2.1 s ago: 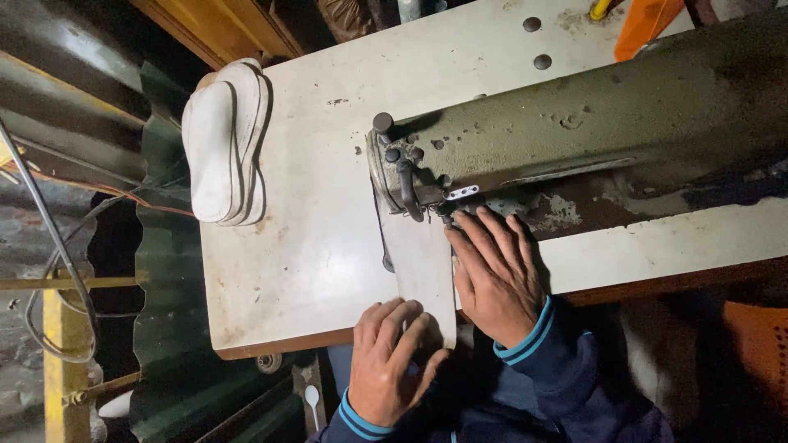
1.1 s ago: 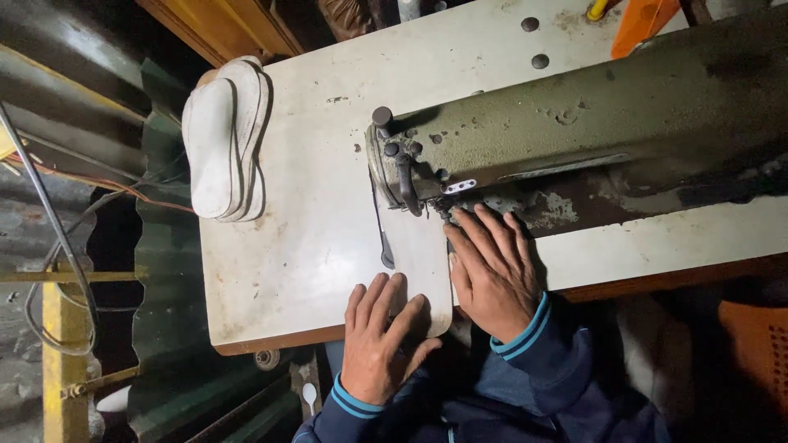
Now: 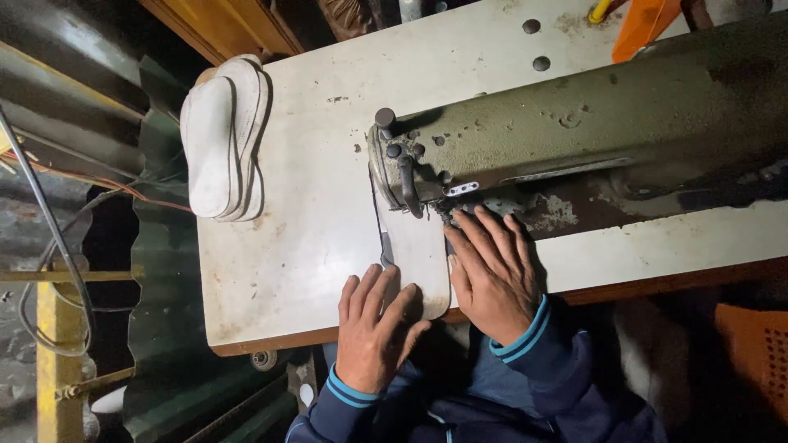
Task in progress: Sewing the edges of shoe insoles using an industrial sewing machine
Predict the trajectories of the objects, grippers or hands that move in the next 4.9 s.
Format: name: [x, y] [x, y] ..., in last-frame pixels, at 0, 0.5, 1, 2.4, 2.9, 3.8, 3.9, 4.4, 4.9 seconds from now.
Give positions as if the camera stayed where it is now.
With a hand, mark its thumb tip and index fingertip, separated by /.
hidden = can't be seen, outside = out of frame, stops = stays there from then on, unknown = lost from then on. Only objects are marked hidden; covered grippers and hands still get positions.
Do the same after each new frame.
white shoe insole: [415, 231] [414, 227] [412, 224] [409, 218] [405, 196] [399, 171] [397, 169] [394, 160] [369, 152]
left hand: [430, 323]/[412, 287] [426, 314]/[409, 279] [422, 303]/[406, 271] [419, 278]/[402, 248] [416, 271]/[399, 240] [416, 255]/[398, 225] [416, 254]/[397, 222] [408, 243]/[386, 173] [404, 243]/[376, 186]

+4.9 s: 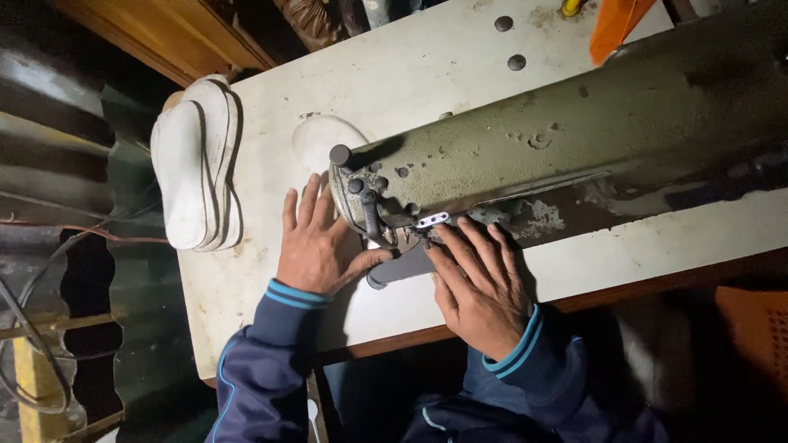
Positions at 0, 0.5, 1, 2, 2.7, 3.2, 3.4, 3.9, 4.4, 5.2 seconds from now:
white shoe insole: [346, 170] [339, 254] [377, 283] [416, 281] [411, 275] [409, 271] [409, 269] [406, 263] [405, 256] [403, 251]
left hand: [390, 262]/[357, 203] [393, 290]/[364, 247] [438, 334]/[407, 292] [464, 368]/[423, 314] [449, 357]/[419, 312] [441, 349]/[414, 309] [438, 346]/[411, 307] [432, 338]/[411, 302] [430, 333]/[407, 297] [423, 321]/[393, 286]

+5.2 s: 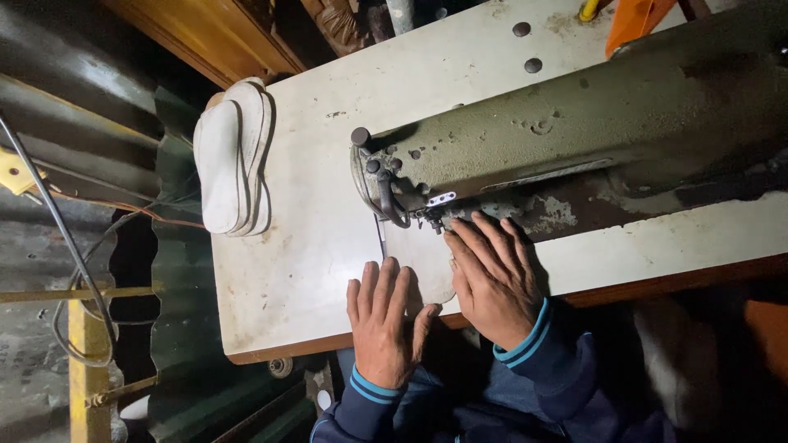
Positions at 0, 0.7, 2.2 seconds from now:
left hand: [434, 307]/[407, 271] [433, 304]/[406, 265] [431, 296]/[404, 254]

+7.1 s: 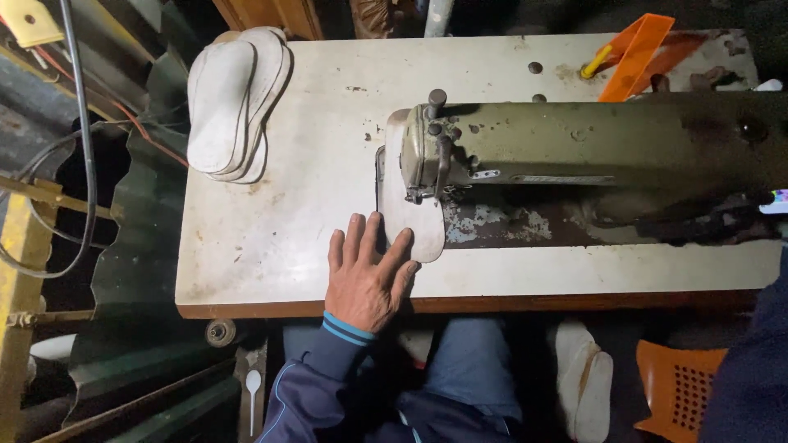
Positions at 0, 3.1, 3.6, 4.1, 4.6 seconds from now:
white shoe insole: [404, 194] [413, 196] [410, 193] [413, 185] [417, 169]
left hand: [415, 266]/[409, 233] [436, 262]/[393, 208] [431, 257]/[390, 205] [424, 250]/[389, 196] [424, 247]/[393, 184]

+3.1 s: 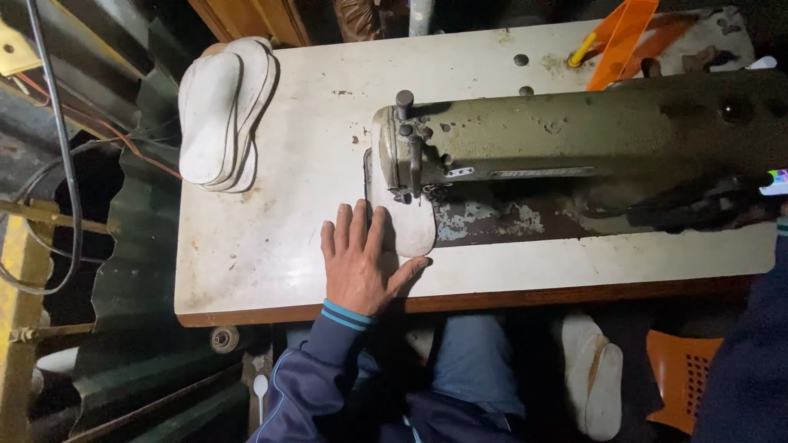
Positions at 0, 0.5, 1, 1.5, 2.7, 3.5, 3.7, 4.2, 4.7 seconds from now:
white shoe insole: [399, 197] [397, 194] [399, 186] [402, 170] [401, 131] [398, 125] [394, 123] [383, 119] [371, 119]
left hand: [425, 262]/[380, 210] [420, 257]/[377, 207] [413, 250]/[376, 199] [413, 247]/[380, 186] [401, 164]/[392, 113] [409, 178]/[395, 116] [410, 172]/[393, 113] [389, 157]/[382, 108] [369, 150]/[366, 104]

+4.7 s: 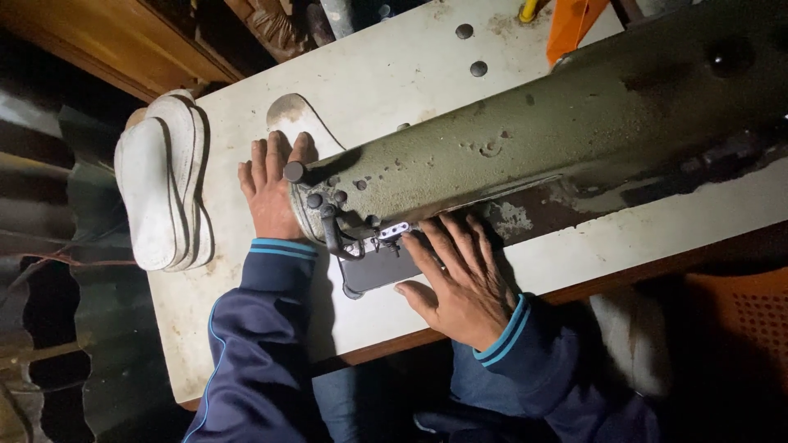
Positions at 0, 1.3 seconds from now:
white shoe insole: [315, 148] [293, 203]
left hand: [323, 180]/[304, 134] [308, 244]/[289, 215]

